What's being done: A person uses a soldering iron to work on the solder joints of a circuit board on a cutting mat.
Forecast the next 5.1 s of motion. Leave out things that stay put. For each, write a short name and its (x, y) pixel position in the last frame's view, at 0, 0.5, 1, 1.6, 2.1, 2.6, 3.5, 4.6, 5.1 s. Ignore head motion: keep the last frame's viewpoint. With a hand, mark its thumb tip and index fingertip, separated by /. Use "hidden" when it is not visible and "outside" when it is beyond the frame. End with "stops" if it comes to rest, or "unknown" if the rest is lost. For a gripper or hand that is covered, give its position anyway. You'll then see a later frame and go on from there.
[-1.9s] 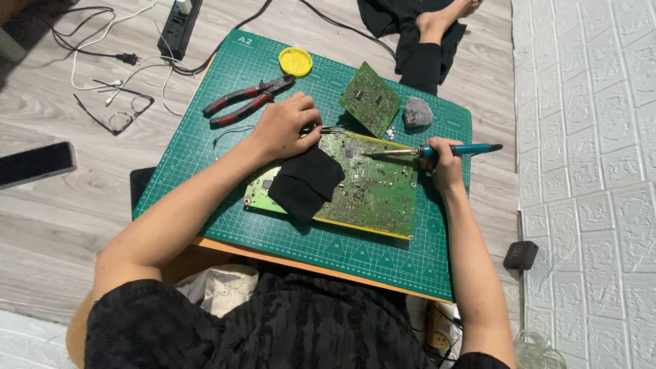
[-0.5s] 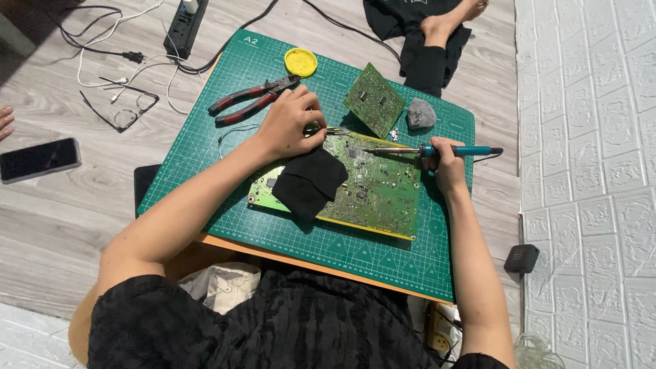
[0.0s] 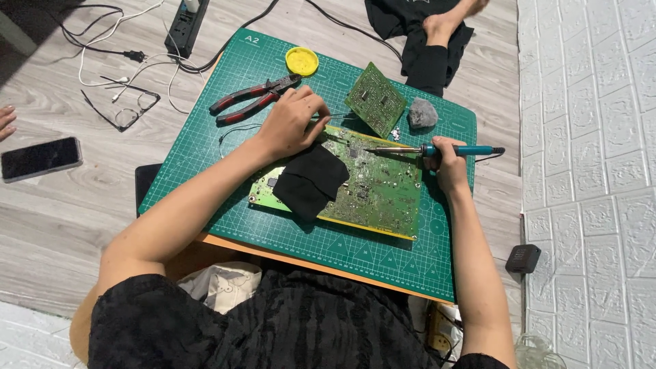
teal-handled soldering iron: (433, 150) (433, 150) (433, 150) (431, 152) (416, 152) (414, 153) (410, 157) stops
left hand: (327, 116)/(322, 117) (328, 116)/(334, 108) (328, 108)/(334, 104) (321, 108)/(328, 110) (324, 113)/(320, 114) stops
right hand: (436, 136)/(431, 156) (437, 136)/(432, 156) (437, 137)/(431, 157) (434, 138)/(429, 157) (415, 137)/(414, 154) (408, 140)/(414, 156) (408, 140)/(412, 161) stops

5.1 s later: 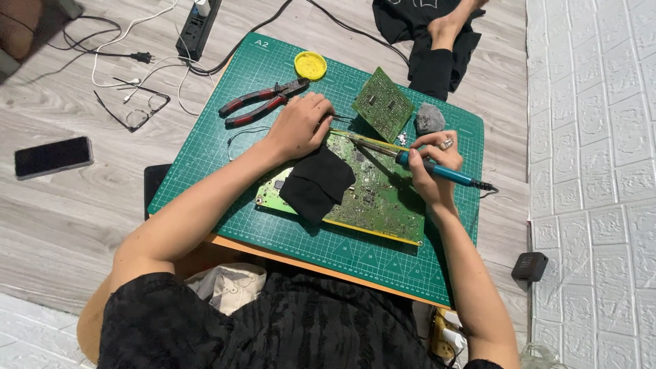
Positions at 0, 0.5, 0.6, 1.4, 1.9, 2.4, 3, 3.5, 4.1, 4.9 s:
teal-handled soldering iron: (413, 161) (415, 163) (416, 162) (417, 162) (422, 160) (447, 159) (456, 155) (450, 154) (473, 144) (467, 142)
metal tweezers: (336, 117) (336, 118) (336, 117) (336, 117) (337, 116) (332, 111) (323, 99) (321, 92) (332, 115) (374, 163)
left hand: (331, 118)/(329, 116) (332, 117)/(329, 117) (331, 118)/(329, 117) (332, 118)/(329, 116) (330, 118)/(327, 116) (327, 113)/(327, 112) (318, 97)/(324, 98) (315, 93)/(321, 94) (332, 115)/(334, 113) (367, 144)/(376, 145)
right hand: (410, 146)/(414, 165) (412, 146)/(416, 165) (415, 145)/(418, 165) (410, 147)/(414, 166) (416, 144)/(418, 163) (443, 147)/(431, 159) (460, 135)/(445, 148) (451, 135)/(436, 149) (483, 131)/(463, 143) (467, 141)/(456, 147)

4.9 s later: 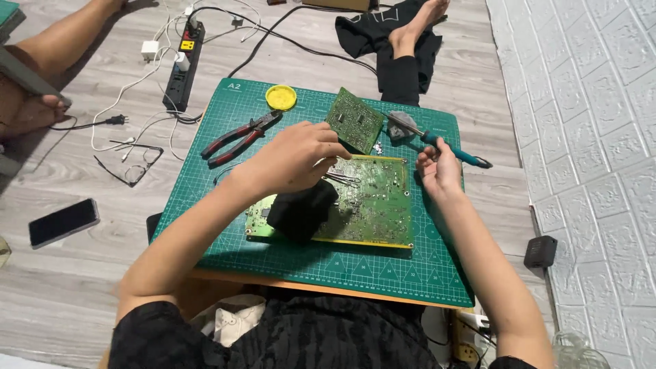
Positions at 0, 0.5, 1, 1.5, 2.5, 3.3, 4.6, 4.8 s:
metal tweezers: (338, 177) (327, 178) (327, 178) (327, 178) (327, 178) (327, 178) (332, 174) (329, 166)
left hand: (331, 161)/(340, 160) (260, 359)/(398, 342) outside outside outside/(378, 364) (290, 241)/(257, 224) (324, 175)/(322, 171) (321, 167)/(320, 165)
right hand: (443, 139)/(434, 147) (432, 154)/(425, 153) (413, 154)/(408, 151) (416, 156)/(408, 153) (412, 157)/(406, 156) (422, 150)/(427, 132) (430, 157)/(435, 142) (432, 157)/(435, 143)

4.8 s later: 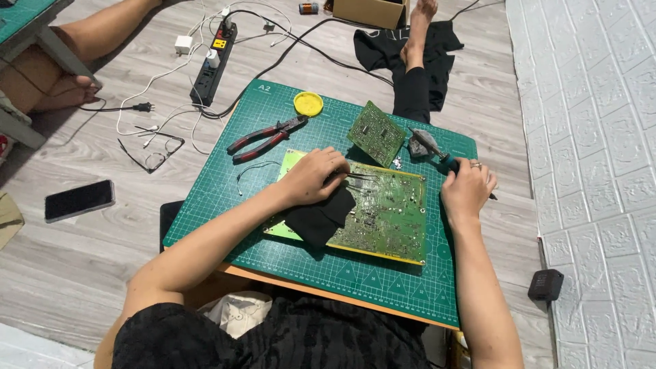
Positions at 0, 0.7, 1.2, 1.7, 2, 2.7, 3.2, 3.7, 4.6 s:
teal-handled soldering iron: (450, 162) (461, 164) (457, 164) (448, 170) stops
metal tweezers: (351, 175) (352, 159) (355, 162) (344, 162) (345, 166) stops
left hand: (345, 176)/(343, 174) (337, 160)/(353, 155) (335, 164)/(353, 158) (330, 165)/(340, 163) (331, 172)/(338, 168) (335, 176)/(339, 172) (334, 175)/(338, 169) (337, 176)/(337, 166) (341, 175)/(337, 165)
right hand: (451, 176)/(456, 163) (463, 171)/(464, 157) (458, 171)/(458, 158) (452, 172)/(450, 161) (453, 177)/(440, 164) (452, 170)/(437, 164) (455, 171)/(440, 161) (451, 176)/(440, 166) (452, 171)/(439, 161)

